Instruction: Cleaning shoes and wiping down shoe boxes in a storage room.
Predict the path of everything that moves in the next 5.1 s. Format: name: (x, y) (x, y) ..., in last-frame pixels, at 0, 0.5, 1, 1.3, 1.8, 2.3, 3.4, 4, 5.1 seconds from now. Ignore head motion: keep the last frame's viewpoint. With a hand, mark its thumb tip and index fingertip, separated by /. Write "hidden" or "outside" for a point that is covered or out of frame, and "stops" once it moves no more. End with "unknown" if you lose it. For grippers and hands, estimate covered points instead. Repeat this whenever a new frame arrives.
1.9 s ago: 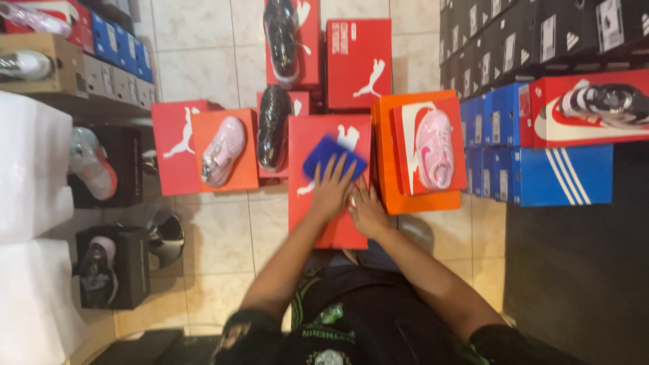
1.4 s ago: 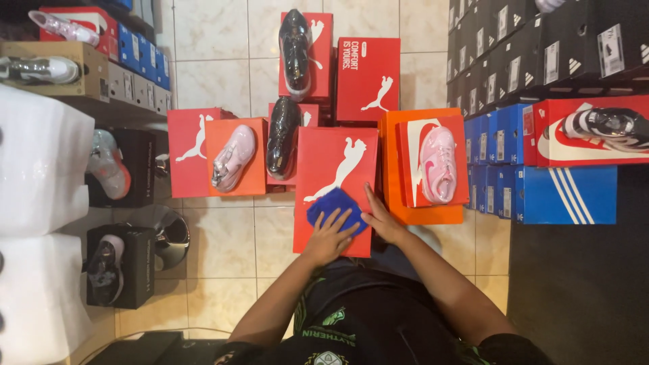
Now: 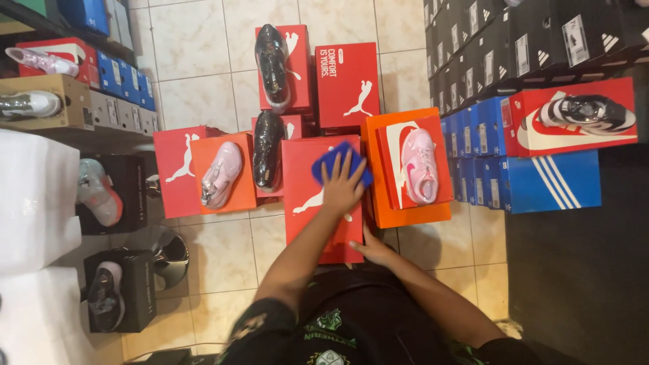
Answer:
blue cleaning cloth: (341, 165) (334, 208) (340, 192) (304, 218) (289, 212) (393, 189) (388, 146) (372, 172) (370, 159)
red Puma shoe box: (322, 200) (323, 201) (322, 204) (324, 202) (338, 197) (353, 197) (350, 197) (339, 202) (332, 206)
left hand: (360, 184)/(365, 161) (354, 227)/(359, 206) (358, 209)/(364, 187) (324, 230)/(323, 209) (295, 196)/(289, 193) (398, 193)/(383, 161) (394, 146)/(387, 129) (385, 178)/(376, 156) (385, 166)/(380, 144)
right hand: (347, 239)/(355, 213) (350, 244)/(352, 220) (347, 243)/(352, 220) (346, 243)/(353, 222) (361, 235)/(377, 203) (400, 226)/(414, 175) (415, 225)/(424, 175) (398, 235)/(411, 185) (389, 233)/(401, 185)

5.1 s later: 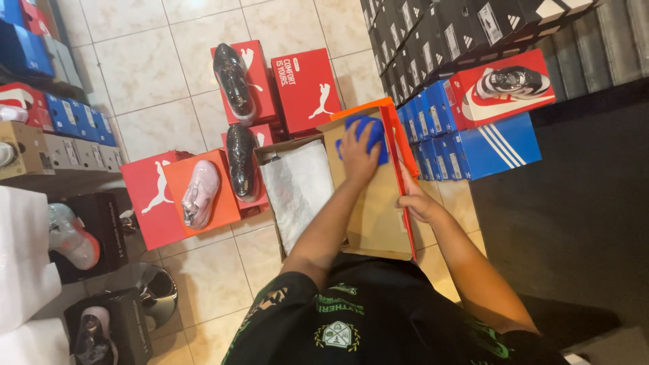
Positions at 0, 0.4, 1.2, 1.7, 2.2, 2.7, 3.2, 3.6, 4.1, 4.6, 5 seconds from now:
blue cleaning cloth: (363, 140) (369, 197) (347, 163) (357, 215) (370, 186) (378, 204) (375, 161) (383, 211) (389, 236) (371, 146) (363, 219)
left hand: (379, 143)/(371, 123) (384, 205)/(383, 182) (358, 170)/(353, 153) (367, 234)/(374, 214) (385, 204)/(387, 179) (386, 223)/(399, 203) (394, 173)/(389, 152) (390, 233)/(402, 212) (392, 263)/(408, 250) (391, 158)/(383, 134) (364, 243)/(381, 227)
right hand: (397, 207)/(398, 159) (397, 207)/(399, 158) (401, 206)/(396, 157) (406, 203)/(403, 154) (404, 204)/(402, 156) (404, 211)/(402, 168) (401, 212)/(401, 164) (402, 211)/(401, 165) (407, 198)/(407, 166) (404, 199)/(409, 165) (402, 199)/(402, 166)

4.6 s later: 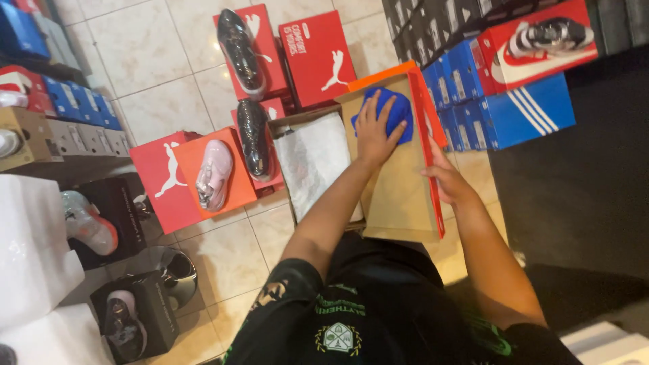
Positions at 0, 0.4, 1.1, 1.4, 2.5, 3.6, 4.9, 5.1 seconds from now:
blue cleaning cloth: (384, 116) (378, 194) (374, 178) (380, 120) (381, 129) (362, 260) (261, 340) (261, 303)
red Puma shoe box: (351, 165) (344, 167) (339, 170) (340, 172) (348, 173) (339, 163) (257, 258) (258, 245)
left hand: (406, 128)/(397, 101) (380, 219)/(397, 202) (378, 200)/(391, 180) (401, 130)/(395, 103) (391, 131)/(380, 111) (339, 241)/(346, 233) (241, 335)/(244, 328) (241, 304)/(247, 300)
right hand: (422, 171)/(425, 134) (418, 171)/(418, 137) (421, 176)/(419, 141) (414, 182)/(414, 143) (412, 176)/(419, 140) (327, 133)/(326, 105) (237, 260)/(217, 246) (232, 241)/(221, 231)

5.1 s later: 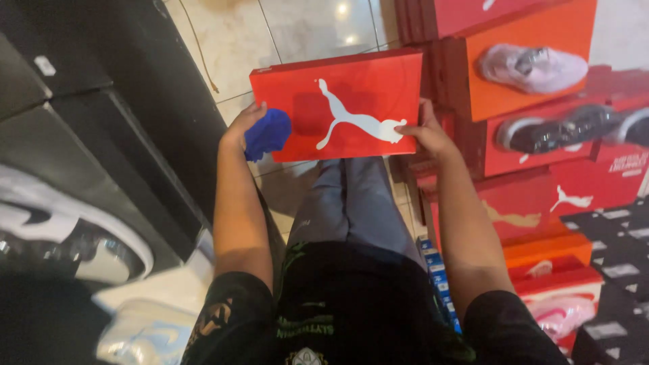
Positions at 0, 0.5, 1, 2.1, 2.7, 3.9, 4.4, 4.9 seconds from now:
blue cleaning cloth: (267, 134) (269, 119) (256, 113) (291, 76) (383, 59) outside (463, 14) (422, 228)
red Puma shoe box: (339, 107) (302, 87) (282, 85) (256, 64) stops
red Puma shoe box: (487, 12) (487, 12) (487, 12) (487, 12) (487, 12) outside outside (483, 286)
left hand: (268, 104)/(265, 102) (258, 99)/(257, 100) (236, 102)/(239, 104) (269, 63)/(265, 65) (366, 39)/(370, 37) outside/(369, 11) (340, 21)/(338, 21) (387, 124)/(378, 107)
right hand: (393, 130)/(407, 103) (339, 71)/(341, 60) (309, 48)/(307, 40) (336, 41)/(343, 22) (387, 54)/(400, 42) outside outside/(479, 6) (437, 229)/(450, 223)

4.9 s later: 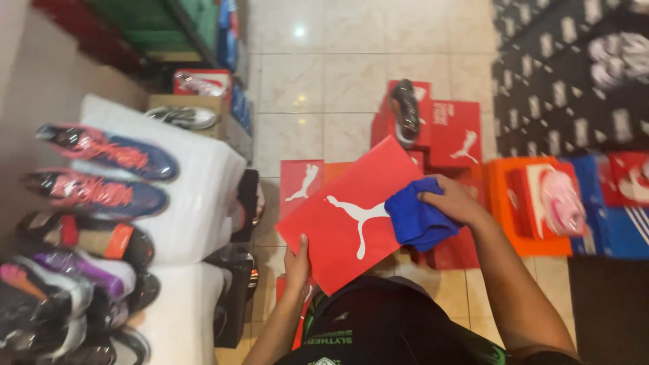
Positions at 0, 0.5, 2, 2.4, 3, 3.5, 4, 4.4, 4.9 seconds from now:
blue cleaning cloth: (422, 214) (585, 320) (538, 303) (519, 246) (498, 259) (502, 238) (491, 215) (484, 205) (485, 210)
red Puma shoe box: (357, 215) (555, 269) (542, 255) (521, 232) (474, 246) (472, 248) (474, 244) (469, 247) (463, 249)
left hand: (308, 231)/(302, 233) (490, 228)/(458, 217) (510, 216)/(495, 196) (463, 237)/(457, 212) (427, 236)/(423, 220) (426, 238)/(422, 221) (430, 236)/(423, 218) (427, 236)/(419, 219) (422, 237)/(415, 221)
right hand: (421, 201)/(423, 185) (592, 301)/(587, 298) (552, 305)/(555, 304) (507, 275)/(508, 252) (490, 288)/(486, 268) (482, 262)/(486, 236) (469, 234)/(472, 208) (464, 226)/(463, 199) (465, 233)/(465, 205)

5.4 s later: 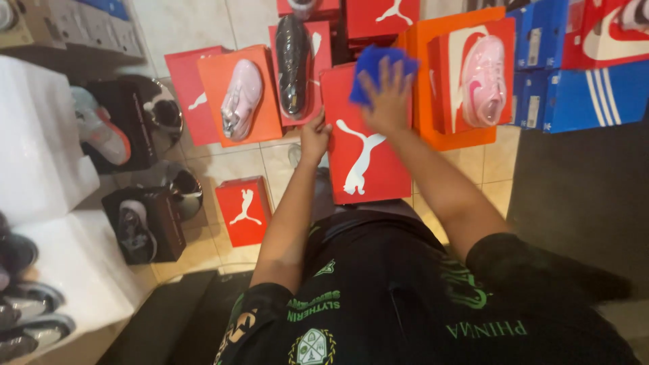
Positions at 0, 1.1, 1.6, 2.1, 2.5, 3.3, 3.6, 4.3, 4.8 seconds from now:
blue cleaning cloth: (382, 75) (357, 102) (383, 133) (374, 147) (362, 103) (378, 181) (366, 137) (368, 187) (362, 185)
left hand: (331, 126)/(325, 107) (330, 125)/(324, 111) (332, 123)/(325, 108) (334, 120)/(325, 104) (330, 115)/(330, 102) (339, 112)/(324, 87) (335, 109)/(320, 85) (333, 106)/(318, 84) (329, 108)/(317, 86)
right hand: (363, 113)/(359, 79) (343, 129)/(333, 97) (363, 153)/(363, 122) (358, 167)/(354, 138) (342, 129)/(341, 99) (363, 201)/(359, 176) (346, 161)/(346, 131) (361, 210)/(352, 188) (353, 209)/(346, 185)

